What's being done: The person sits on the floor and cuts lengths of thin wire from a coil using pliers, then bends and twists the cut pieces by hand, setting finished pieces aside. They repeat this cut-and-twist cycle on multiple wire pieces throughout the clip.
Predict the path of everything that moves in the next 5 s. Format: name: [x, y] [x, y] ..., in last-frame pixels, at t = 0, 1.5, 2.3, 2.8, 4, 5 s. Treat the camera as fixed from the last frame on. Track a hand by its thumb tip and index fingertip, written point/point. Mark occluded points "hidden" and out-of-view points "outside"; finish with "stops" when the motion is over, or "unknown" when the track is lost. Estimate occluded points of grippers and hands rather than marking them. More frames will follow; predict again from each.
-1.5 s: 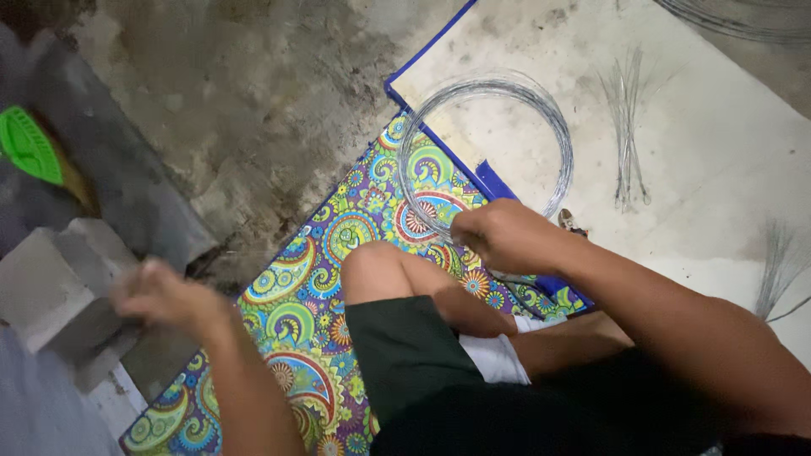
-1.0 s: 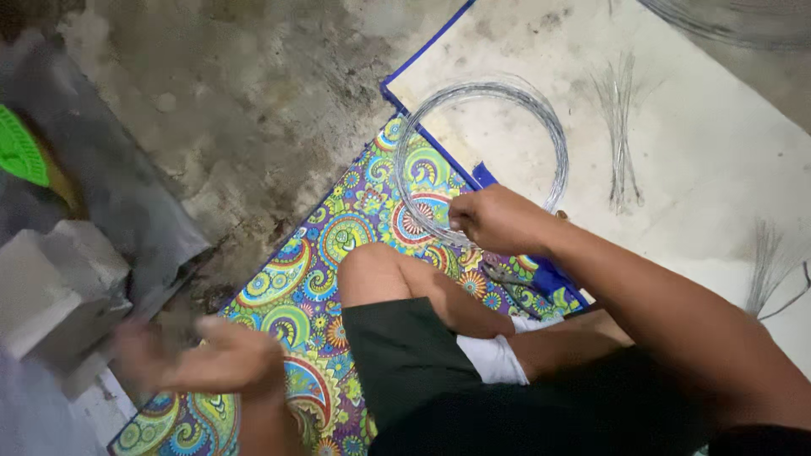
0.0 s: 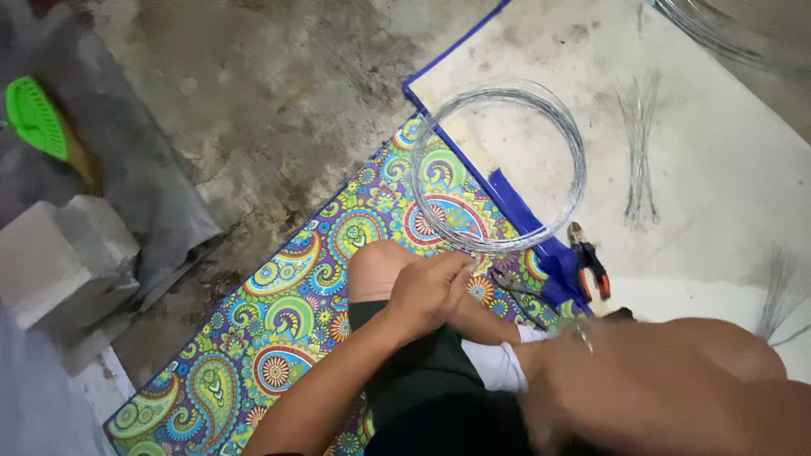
black and orange cutting pliers: [587, 261] [583, 247] [476, 278] [483, 281] [486, 278] [531, 239]
thin wire piece: hidden hidden [450, 244] [451, 247] [452, 249] [477, 240]
left hand: [472, 270]/[471, 265] [429, 241]/[427, 240] [435, 248]/[432, 252] [437, 255]/[436, 259] [441, 256]/[439, 257] [472, 243]/[476, 248]
right hand: [536, 396]/[520, 349] [567, 278]/[596, 256] [479, 306]/[457, 287] [485, 310]/[465, 295] [486, 309]/[473, 298] [508, 234]/[518, 212]

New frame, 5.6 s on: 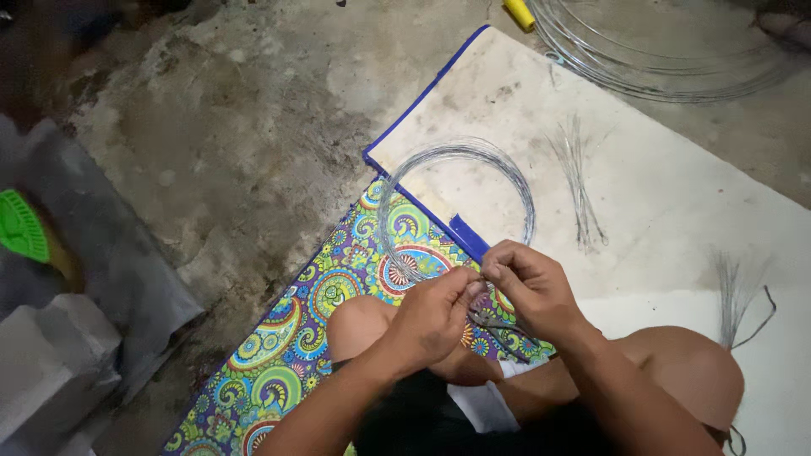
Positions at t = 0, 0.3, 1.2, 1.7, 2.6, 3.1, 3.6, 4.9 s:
thin wire piece: [482, 279] [486, 265] [476, 253] [481, 257] [497, 292] [494, 298] [488, 287] [492, 289]
left hand: [476, 287]/[481, 286] [484, 276]/[488, 271] [471, 262]/[473, 258] [468, 269]/[469, 253] [491, 305]/[500, 305] [497, 314]/[499, 311] [485, 295]/[493, 301] [502, 339]/[483, 310]
right hand: [491, 270]/[486, 273] [493, 257]/[490, 263] [490, 247]/[487, 241] [502, 259]/[501, 249] [514, 272]/[507, 280] [476, 272]/[476, 285] [494, 285]/[483, 273] [514, 298]/[502, 293]

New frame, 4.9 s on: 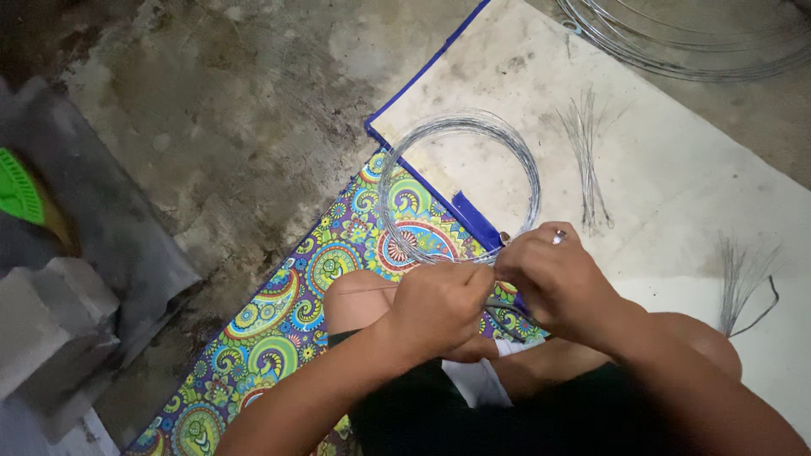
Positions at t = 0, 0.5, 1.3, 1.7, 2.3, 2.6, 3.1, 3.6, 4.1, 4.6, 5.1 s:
thin wire piece: [492, 269] [493, 270] [498, 276] [489, 269] [476, 269] [478, 271] [485, 269] [484, 277] [476, 273] [487, 273] [472, 270]
left hand: [498, 318]/[481, 288] [485, 293]/[477, 292] [493, 299]/[490, 289] [484, 281]/[481, 275] [472, 275]/[465, 266] [471, 277]/[465, 269] [478, 293]/[467, 294] [484, 289]/[480, 284] [471, 265]/[467, 261] [483, 293]/[473, 291] [464, 275]/[463, 268]
right hand: [513, 278]/[501, 272] [500, 263]/[499, 269] [506, 263]/[510, 271] [496, 264]/[492, 266] [481, 275]/[473, 269] [491, 292]/[483, 275] [515, 282]/[494, 268] [485, 266]/[482, 270] [484, 289]/[485, 278] [498, 275]/[500, 270] [478, 275]/[475, 278]

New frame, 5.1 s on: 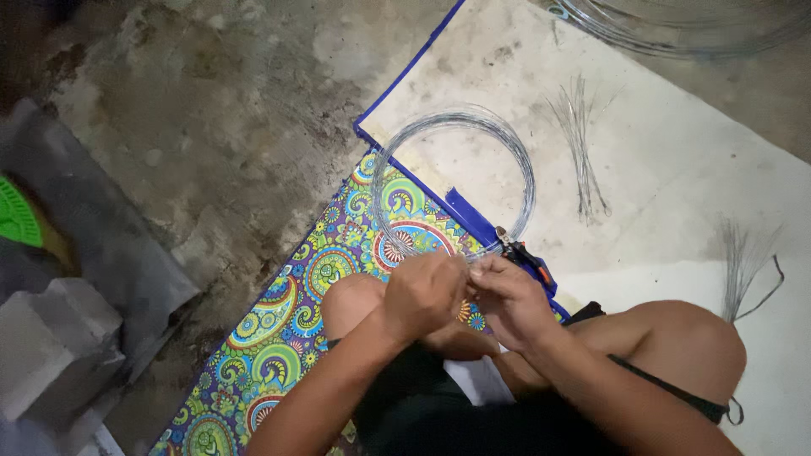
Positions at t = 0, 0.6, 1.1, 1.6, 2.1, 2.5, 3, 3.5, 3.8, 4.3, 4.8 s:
thin wire piece: [469, 267] [478, 269] [487, 277] [480, 281] [478, 273] [482, 274] [478, 275] [476, 268] [475, 264] [484, 278] [484, 287]
left hand: [461, 274]/[459, 266] [467, 274]/[465, 274] [492, 327]/[462, 309] [476, 296]/[474, 295] [470, 284]/[459, 287] [476, 300]/[474, 288] [477, 290]/[468, 297] [475, 277]/[462, 282] [466, 275]/[461, 277] [489, 312]/[467, 297] [493, 328]/[482, 304]
right hand: [476, 272]/[474, 274] [490, 286]/[492, 278] [500, 281]/[501, 273] [491, 279]/[485, 281] [486, 285]/[488, 280] [490, 279]/[491, 277] [490, 278]/[485, 279] [482, 274]/[487, 270] [489, 280]/[490, 261] [490, 282]/[487, 278] [493, 278]/[485, 275]

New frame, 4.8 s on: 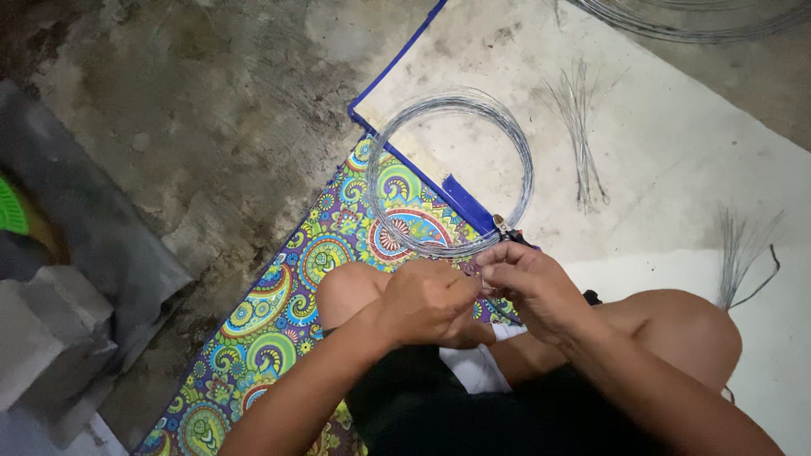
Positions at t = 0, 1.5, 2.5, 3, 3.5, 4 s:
thin wire piece: [480, 276] [464, 279] [481, 273] [478, 277] [477, 284] [491, 252]
left hand: [489, 317]/[478, 293] [474, 320]/[469, 280] [486, 299]/[476, 271] [473, 280]/[474, 270] [478, 286]/[478, 287] [479, 266]/[485, 255]
right hand: [490, 267]/[482, 264] [479, 278]/[475, 286] [488, 273]/[487, 273] [488, 276]/[485, 276] [485, 285]/[486, 283] [500, 256]/[499, 255]

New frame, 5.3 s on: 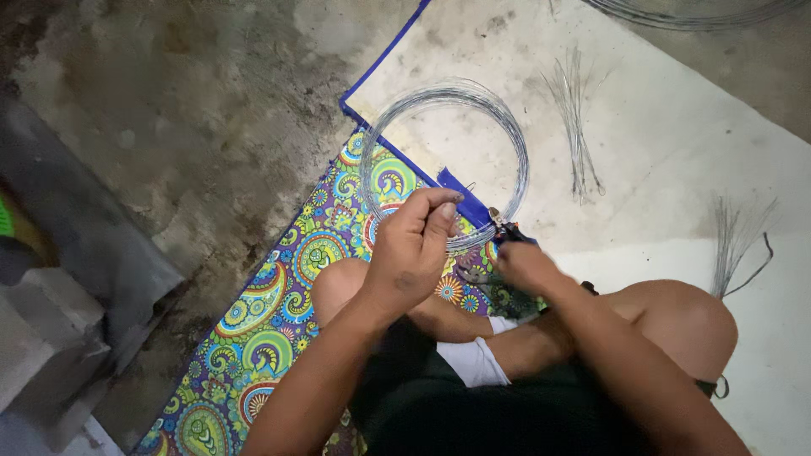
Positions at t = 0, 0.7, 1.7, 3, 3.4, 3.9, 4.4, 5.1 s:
gray metal pliers: [484, 280] [486, 280] [493, 260] [503, 258] [487, 292] [482, 302] [490, 306] [493, 290]
thin wire piece: [464, 194] [445, 207] [471, 244] [481, 253] [488, 293] [485, 299] [490, 306] [497, 297]
left hand: [449, 209]/[456, 201] [434, 211]/[448, 209] [458, 247]/[466, 264] [472, 264]/[477, 259] [481, 295]/[481, 308] [481, 302]/[480, 323] [483, 308]/[485, 330] [492, 300]/[494, 309]
right hand: [489, 260]/[498, 259] [488, 275]/[482, 263] [510, 279]/[490, 219] [521, 283]/[503, 232] [500, 292]/[485, 247] [496, 294]/[482, 252] [500, 294]/[483, 255] [491, 281]/[496, 241]

